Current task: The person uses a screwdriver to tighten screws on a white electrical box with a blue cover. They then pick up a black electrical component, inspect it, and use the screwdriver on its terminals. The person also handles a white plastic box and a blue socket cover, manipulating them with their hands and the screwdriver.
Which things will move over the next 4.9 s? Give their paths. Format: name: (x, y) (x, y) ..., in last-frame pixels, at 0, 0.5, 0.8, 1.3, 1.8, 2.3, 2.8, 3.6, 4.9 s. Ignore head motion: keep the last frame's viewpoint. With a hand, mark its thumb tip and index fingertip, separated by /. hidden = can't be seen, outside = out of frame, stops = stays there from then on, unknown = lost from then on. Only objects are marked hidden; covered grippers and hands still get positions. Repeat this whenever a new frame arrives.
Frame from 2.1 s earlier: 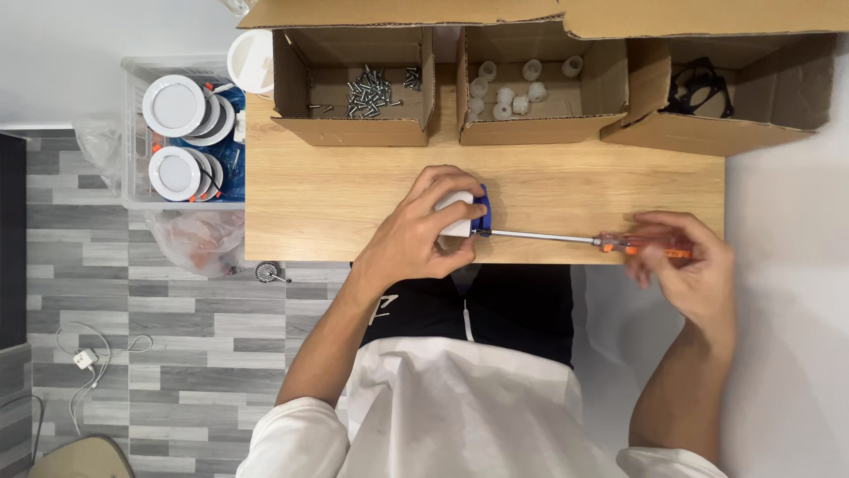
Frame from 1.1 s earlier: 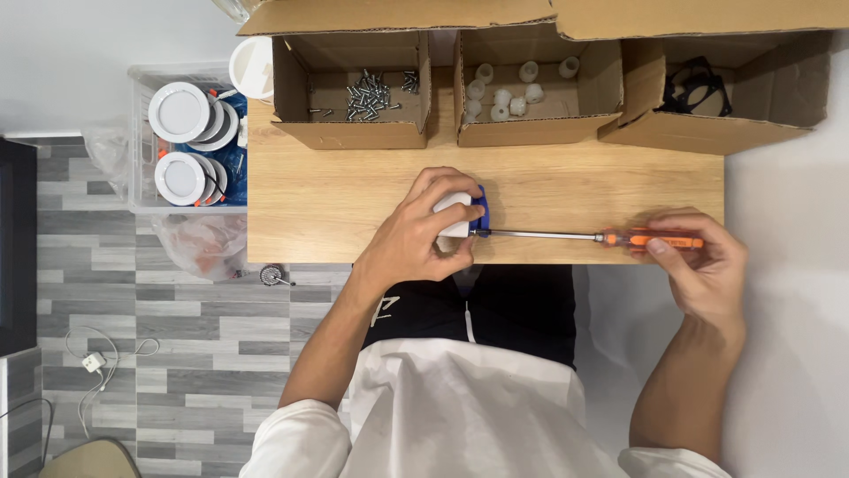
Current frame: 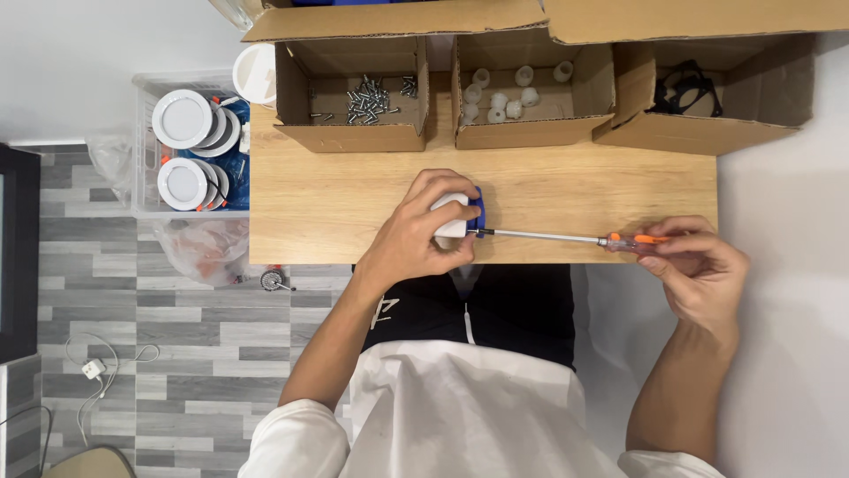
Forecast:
orange-handled screwdriver: (600, 240) (607, 243) (620, 241) (625, 237) (624, 237) (611, 243) (607, 245) (602, 246) (592, 239)
small metal screw: (475, 231) (447, 187) (429, 159) (398, 109) hidden hidden hidden hidden hidden
left hand: (472, 230)/(475, 218) (488, 239)/(489, 231) (438, 182)/(447, 189) (420, 140)/(408, 145) (470, 222)/(483, 204) (492, 260)/(493, 200) (487, 242)/(486, 210) (482, 246)/(485, 221) (479, 237)/(482, 213)
right hand: (645, 260)/(663, 252) (651, 263)/(670, 254) (664, 264)/(687, 255) (678, 260)/(690, 251) (697, 250)/(691, 243) (683, 248)/(675, 240) (677, 248)/(673, 244) (647, 269)/(660, 250) (642, 248)/(644, 234)

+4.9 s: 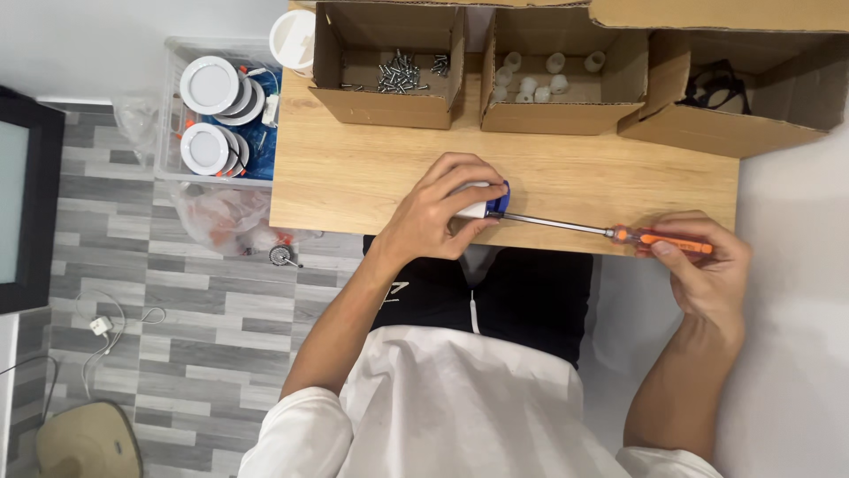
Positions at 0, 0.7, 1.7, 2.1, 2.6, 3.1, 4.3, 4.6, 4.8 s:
orange-handled screwdriver: (606, 232) (607, 234) (609, 224) (617, 224) (615, 224) (612, 226) (615, 222) (620, 231) (623, 228)
white plastic electrical box: (470, 200) (471, 189) (475, 179) stops
blue socket cover with black terminal block: (497, 199) (499, 186) (503, 176) stops
left hand: (498, 216)/(503, 193) (500, 204)/(502, 183) (505, 195)/(505, 173) (505, 194)/(506, 173) (507, 195)/(506, 174) (494, 193)/(505, 174) (489, 195)/(504, 176) (492, 194)/(503, 176) (497, 193)/(504, 175)
right hand: (656, 244)/(658, 231) (656, 240)/(664, 227) (655, 235)/(659, 207) (665, 235)/(681, 220) (667, 230)/(670, 214) (673, 219)/(658, 219) (666, 248)/(680, 204) (676, 245)/(680, 227) (683, 247)/(688, 228)

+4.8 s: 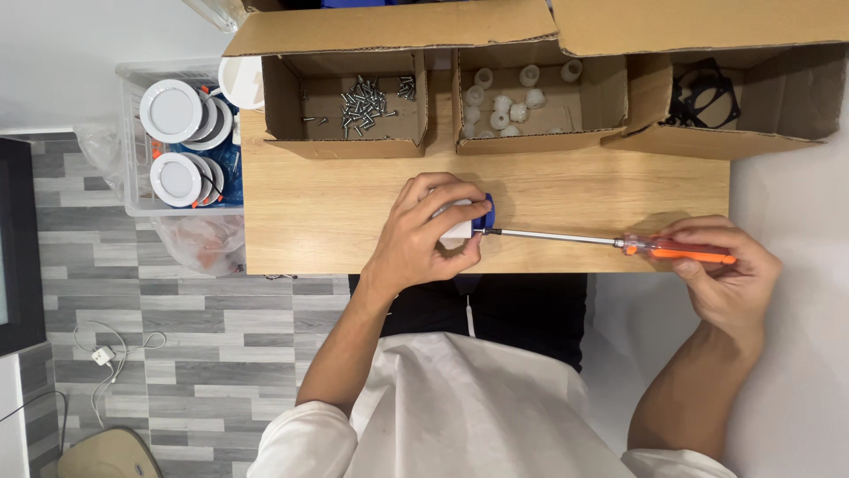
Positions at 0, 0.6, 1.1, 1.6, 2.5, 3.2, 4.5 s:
orange-handled screwdriver: (614, 242) (630, 245) (648, 241) (648, 232) (621, 249) (617, 248) (610, 251)
white plastic electrical box: (454, 218) (455, 211) (452, 215) (456, 218) (465, 233) stops
blue socket cover with black terminal block: (484, 214) (480, 211) (484, 214) (483, 217) (490, 228) (490, 232) (489, 236)
small metal screw: (479, 231) (449, 177) (411, 108) (395, 130) stops
left hand: (478, 227)/(484, 211) (484, 237)/(497, 237) (420, 123)/(398, 119) (482, 251)/(486, 197) (502, 257)/(493, 201) (503, 259)/(492, 210) (505, 257)/(492, 214)
right hand: (677, 262)/(681, 238) (701, 268)/(702, 243) (724, 268)/(722, 240) (710, 266)/(720, 244) (697, 259)/(695, 247) (696, 253)/(685, 243) (662, 262)/(667, 249)

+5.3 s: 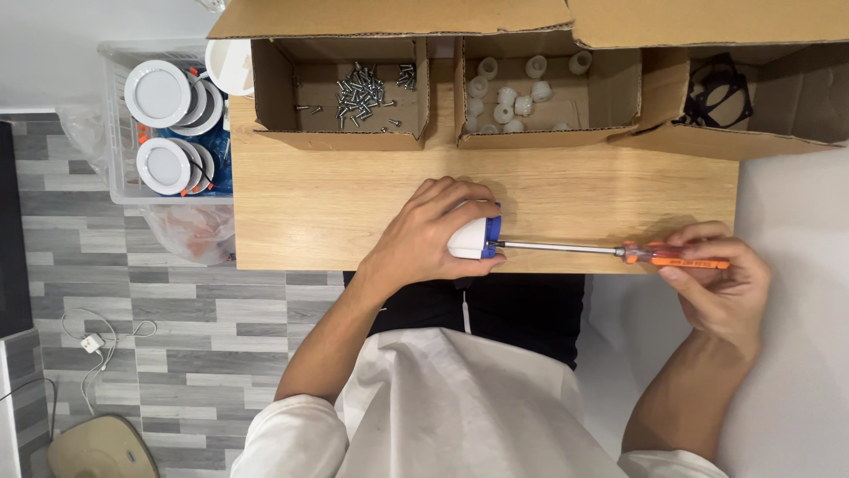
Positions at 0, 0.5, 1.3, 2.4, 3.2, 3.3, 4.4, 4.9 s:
right hand: (662, 270)/(687, 259) (675, 254)/(684, 240) (672, 262)/(685, 249) (716, 255)/(667, 254) (679, 261)/(670, 257) (676, 273)/(683, 260) (664, 275)/(664, 257) (681, 280)/(695, 269)

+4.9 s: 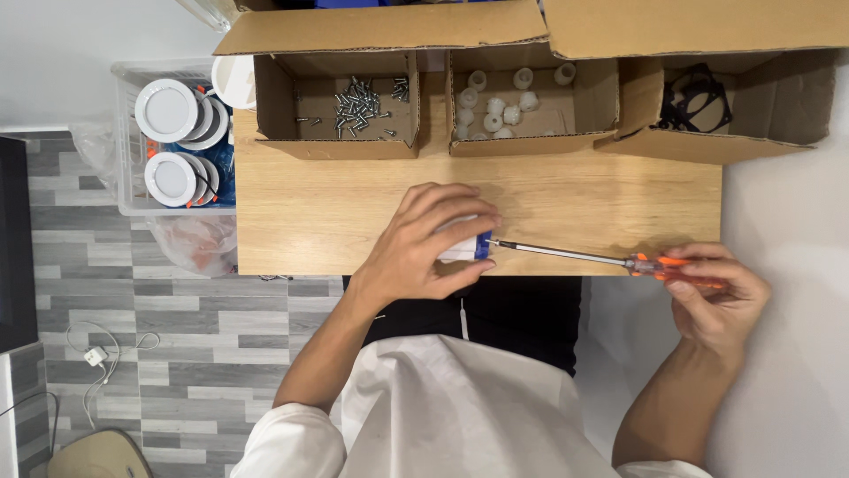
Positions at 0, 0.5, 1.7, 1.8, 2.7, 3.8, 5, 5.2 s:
orange-handled screwdriver: (621, 263) (621, 232) (588, 196) stops
white plastic electrical box: (455, 240) (454, 236) (460, 237) (457, 236) (449, 240) (436, 225) stops
blue socket cover with black terminal block: (483, 239) (486, 239) (494, 255) (490, 251) (498, 243) (505, 244) stops
black rubber gasket: hidden hidden hidden hidden hidden (493, 252) (676, 94) (746, 93)
left hand: (495, 259)/(496, 223) (427, 198)/(434, 201) (472, 279)/(485, 209) (469, 282)/(479, 209) (491, 284)/(504, 243) (488, 247)/(486, 245) (636, 108)/(668, 80) (701, 103)/(723, 85)
right hand: (672, 282)/(685, 270) (663, 257)/(683, 248) (474, 285)/(483, 203) (475, 273)/(484, 207) (491, 270)/(501, 198) (491, 267)/(519, 207) stops

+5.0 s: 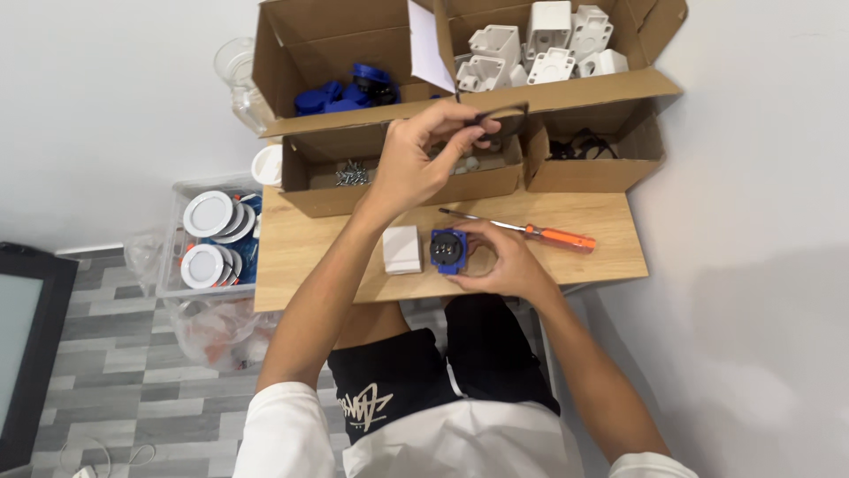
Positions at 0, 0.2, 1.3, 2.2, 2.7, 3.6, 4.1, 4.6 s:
orange-handled screwdriver: (520, 228) (520, 228) (520, 228) (520, 234) (544, 247) (509, 209) (507, 225) (507, 222)
blue socket cover with black terminal block: (448, 251) (449, 249) (462, 235) (422, 59) (407, 63) (403, 86) (413, 92) (416, 90)
black rubber gasket: (497, 122) (538, 120) hidden hidden hidden hidden hidden hidden
left hand: (481, 132)/(490, 116) (519, 129)/(525, 118) (444, 187)/(451, 159) (380, 18)/(436, 20) (361, 20)/(415, 28) (363, 59)/(420, 71) (374, 60)/(426, 77) (376, 61)/(427, 78)
right hand: (448, 282)/(453, 229) (450, 278)/(455, 228) (454, 267)/(468, 211) (515, 243)/(515, 221) (548, 251)/(542, 248) (515, 230)/(505, 201) stops

